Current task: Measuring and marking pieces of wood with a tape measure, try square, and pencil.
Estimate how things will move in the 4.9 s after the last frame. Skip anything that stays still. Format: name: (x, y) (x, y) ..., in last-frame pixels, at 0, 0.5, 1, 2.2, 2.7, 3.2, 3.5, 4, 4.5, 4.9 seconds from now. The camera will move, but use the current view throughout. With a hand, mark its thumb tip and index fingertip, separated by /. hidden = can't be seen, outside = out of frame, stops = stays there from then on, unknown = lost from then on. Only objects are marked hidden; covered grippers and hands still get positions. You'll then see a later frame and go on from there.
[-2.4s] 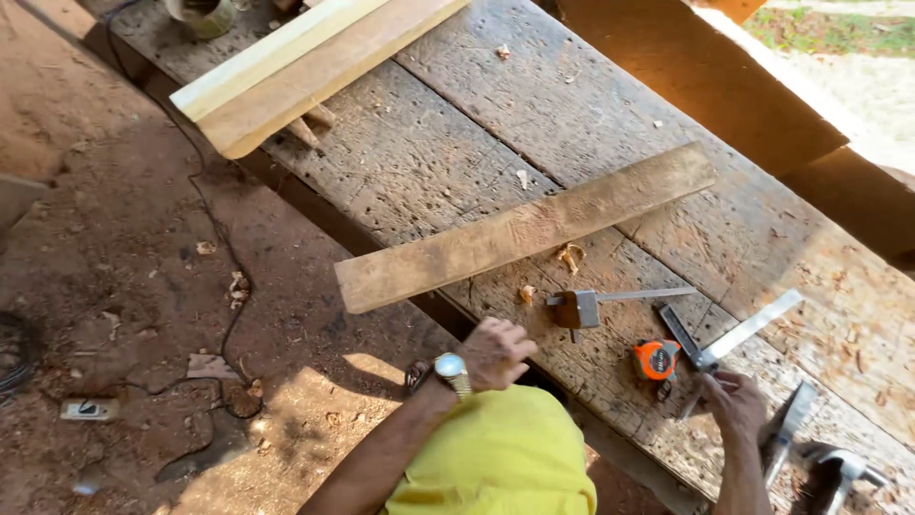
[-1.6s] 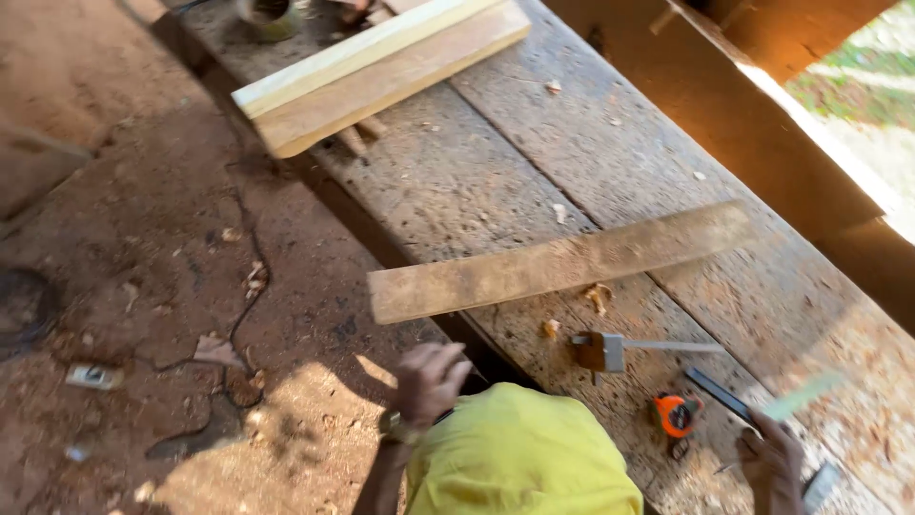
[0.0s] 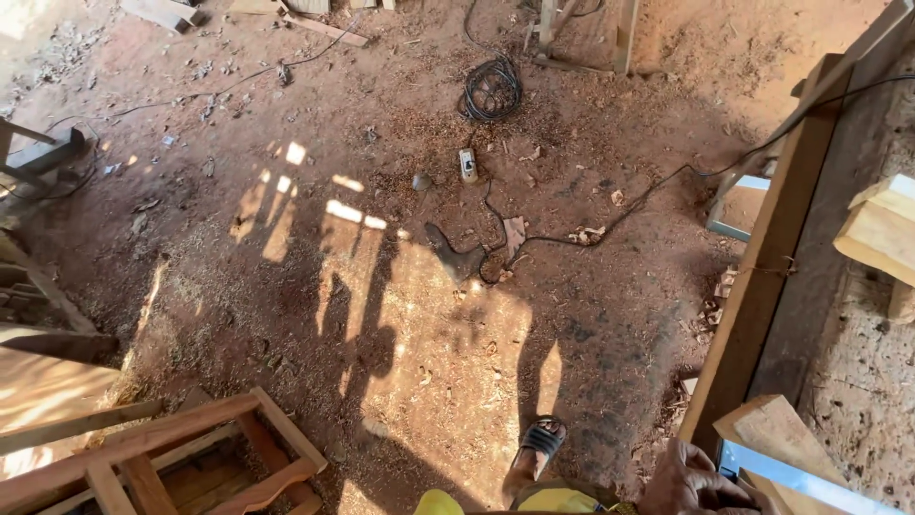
metal try square with black handle: hidden hidden (815, 500) (789, 432) (791, 430) (794, 429) (800, 427) stops
pencil: hidden hidden hidden outside outside (718, 431) (743, 430) (750, 436) (721, 433) (698, 464)

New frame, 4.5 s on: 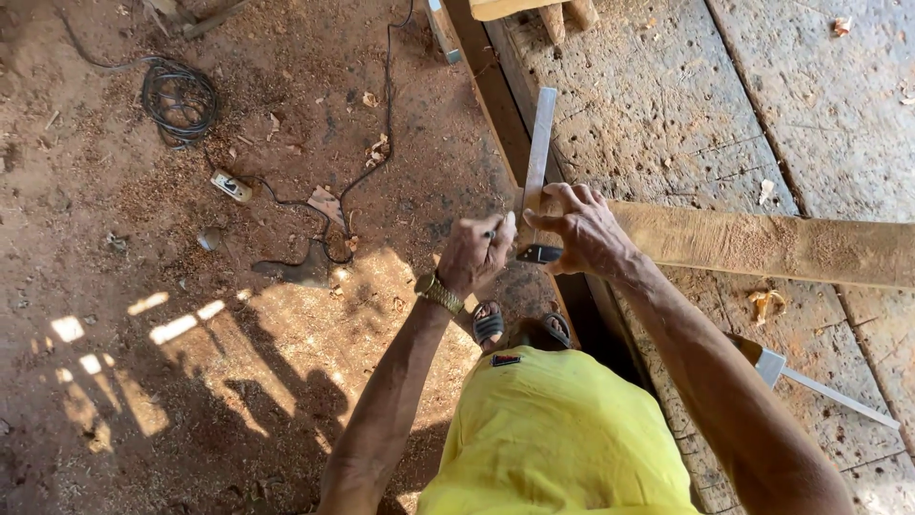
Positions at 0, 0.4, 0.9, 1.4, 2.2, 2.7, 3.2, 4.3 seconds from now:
metal try square with black handle: (538, 164) (540, 161) (573, 171) outside (891, 435) outside (764, 314) (692, 202)
pencil: (490, 233) (499, 268) (507, 303) (570, 280) (654, 249) (662, 236) (628, 138) hidden
rough brown wooden plank: (736, 242) (736, 242) (736, 242) (736, 242) (768, 273) (763, 278) (692, 140) (676, 108)
left hand: (513, 220)/(504, 241) (521, 174)/(514, 198) (506, 249)/(508, 275) (531, 251)/(525, 252) (665, 295)/(686, 222) (659, 264)/(677, 240) (628, 179)/(632, 129) outside
right hand: (549, 269)/(527, 220) (552, 269)/(526, 217) (576, 275)/(554, 232) (850, 394)/(904, 377) (812, 429)/(835, 422) (861, 461)/outside (697, 280)/(729, 275) (616, 208)/(640, 206)

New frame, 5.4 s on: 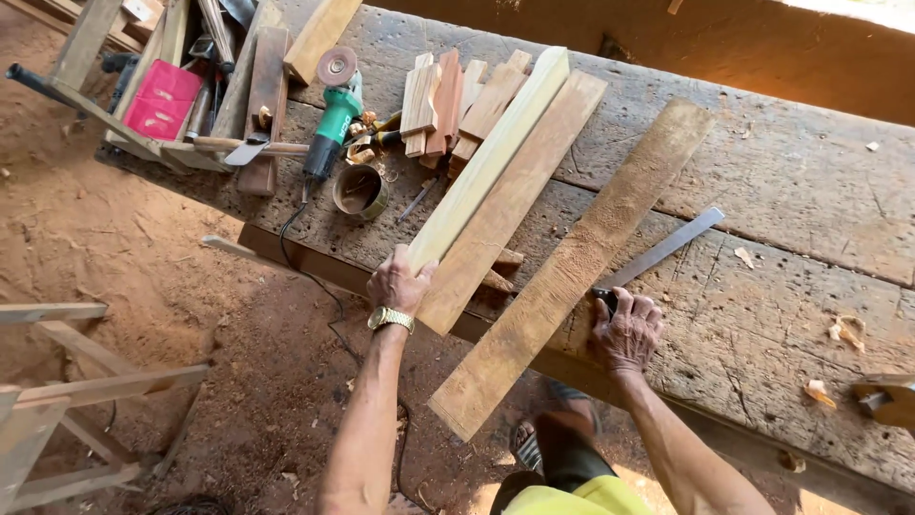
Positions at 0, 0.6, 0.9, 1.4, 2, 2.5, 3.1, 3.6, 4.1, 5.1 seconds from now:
metal try square with black handle: (646, 260) (644, 265) (641, 261) (632, 264) (667, 250) (812, 298) (819, 307) outside outside outside
smooth tan wooden plank: (515, 197) (513, 185) (509, 182) (515, 183) (632, 297) (683, 331) (676, 316) (764, 297) (731, 261) (753, 345)
left hand: (434, 263)/(410, 257) (442, 304)/(446, 264) (442, 302)/(441, 284) (482, 271)/(460, 267) (606, 437)/(576, 415) (655, 408)/(644, 432) (691, 362)/(652, 330) (761, 376)/(725, 321) (789, 265)/(729, 262) (730, 362)/(714, 363)
right hand: (595, 303)/(616, 289) (585, 308)/(605, 296) (583, 308)/(602, 294) (580, 307)/(601, 294) (636, 300)/(650, 280) (783, 341)/(791, 314) (839, 366)/(862, 314) outside outside outside

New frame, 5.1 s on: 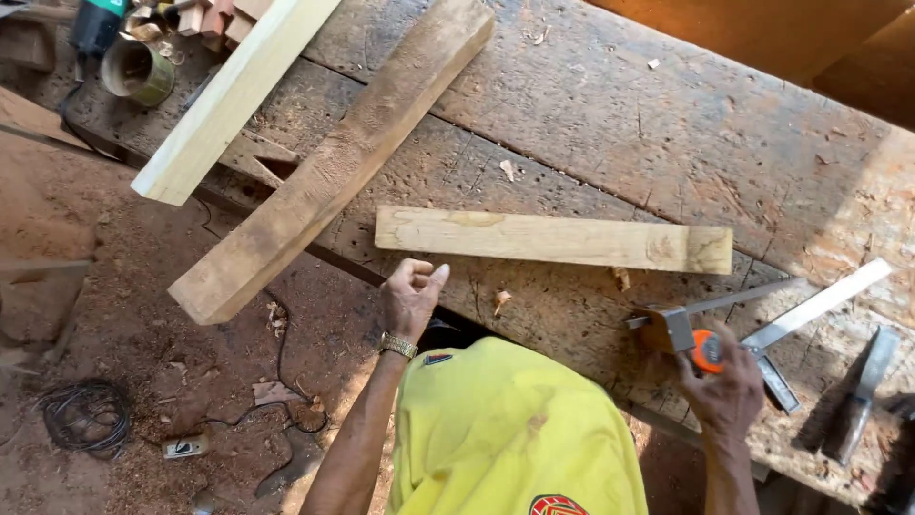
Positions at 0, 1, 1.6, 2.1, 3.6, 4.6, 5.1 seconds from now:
pencil: (115, 108) (115, 108) (137, 127) (423, 265) (422, 263) (465, 226) (535, 227)
orange tape measure: (706, 351) (332, 277) (400, 247) (400, 247) (382, 299) (342, 266) (364, 250)
left hand: (441, 270)/(431, 271) (300, 303)/(315, 279) (125, 147)/(116, 139) (380, 277)/(373, 248) (382, 314)/(385, 263) (349, 274)/(340, 267) (357, 250)/(368, 255)
right hand: (686, 353)/(725, 325) (349, 276)/(360, 254) (430, 265)/(465, 249) (425, 255)/(410, 259) (392, 289)/(399, 274) (448, 249)/(449, 236) (522, 248)/(521, 245)

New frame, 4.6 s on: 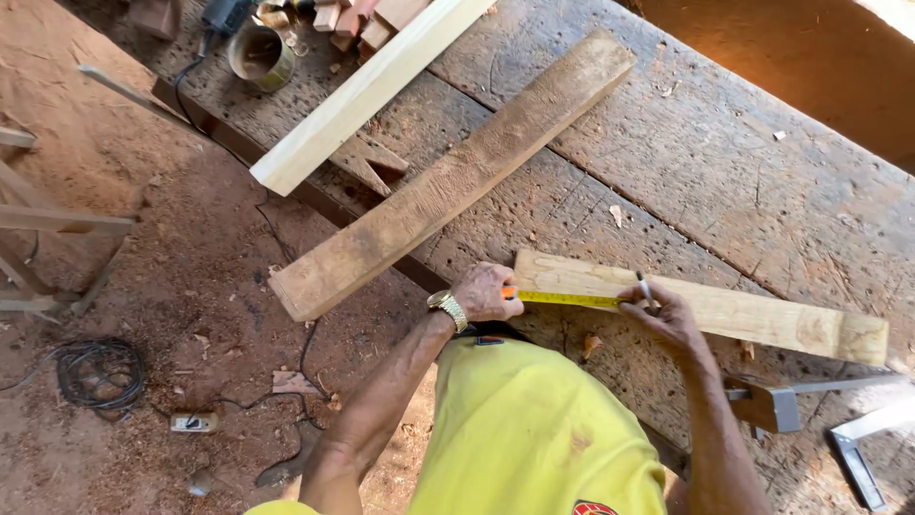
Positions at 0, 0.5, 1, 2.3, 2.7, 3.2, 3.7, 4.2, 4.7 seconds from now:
pencil: (646, 292) (713, 313) (726, 311) (760, 362) (777, 362) (780, 360) (785, 357) outside outside
orange tape measure: (503, 292) (520, 282) (525, 282) (516, 273) (516, 271) (516, 274) (518, 271) (592, 296) (655, 300)
left hand: (521, 304)/(507, 294) (524, 282)/(529, 289) (527, 283)/(540, 286) (537, 281)/(537, 277) (538, 281)/(540, 276) (538, 282)/(539, 279) (542, 278)/(541, 275) (629, 299)/(625, 302) (680, 306)/(679, 305)
right hand: (624, 309)/(627, 296) (696, 330)/(693, 326) (708, 328)/(707, 325) (725, 337)/(724, 333) (738, 338)/(732, 335) (738, 336)/(734, 335) (740, 333)/(738, 330) outside outside

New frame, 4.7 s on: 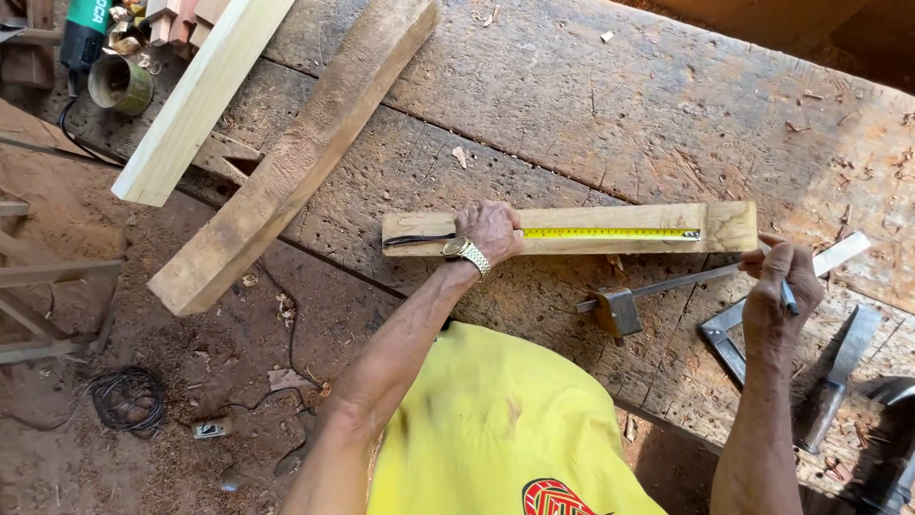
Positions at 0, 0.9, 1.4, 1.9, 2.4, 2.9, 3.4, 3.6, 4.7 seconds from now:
metal try square with black handle: (743, 308) (743, 308) (743, 308) (743, 308) (743, 308) (743, 308) (743, 308) (743, 308) (850, 419)
pencil: (783, 289) (731, 232) (735, 230) (756, 230) (768, 278) (760, 265) (769, 266) (764, 265) hidden
orange tape measure: (500, 233) (504, 235) (494, 235) (508, 238) (501, 236) (493, 233) (477, 218) (470, 215) (416, 187)
left hand: (513, 233)/(516, 232) (510, 233)/(516, 237) (503, 234)/(502, 235) (510, 237)/(507, 237) (509, 238)/(503, 239) (501, 232)/(499, 233) (493, 221)/(491, 221) (484, 213)/(482, 213) (471, 272)/(471, 225)
right hand: (783, 243)/(762, 242) (702, 240)/(701, 236) (711, 247)/(711, 242) (720, 241)/(726, 228) (756, 249)/(746, 251) (746, 243)/(738, 246) (744, 243)/(735, 244) (741, 243)/(733, 247) (832, 421)/(809, 406)

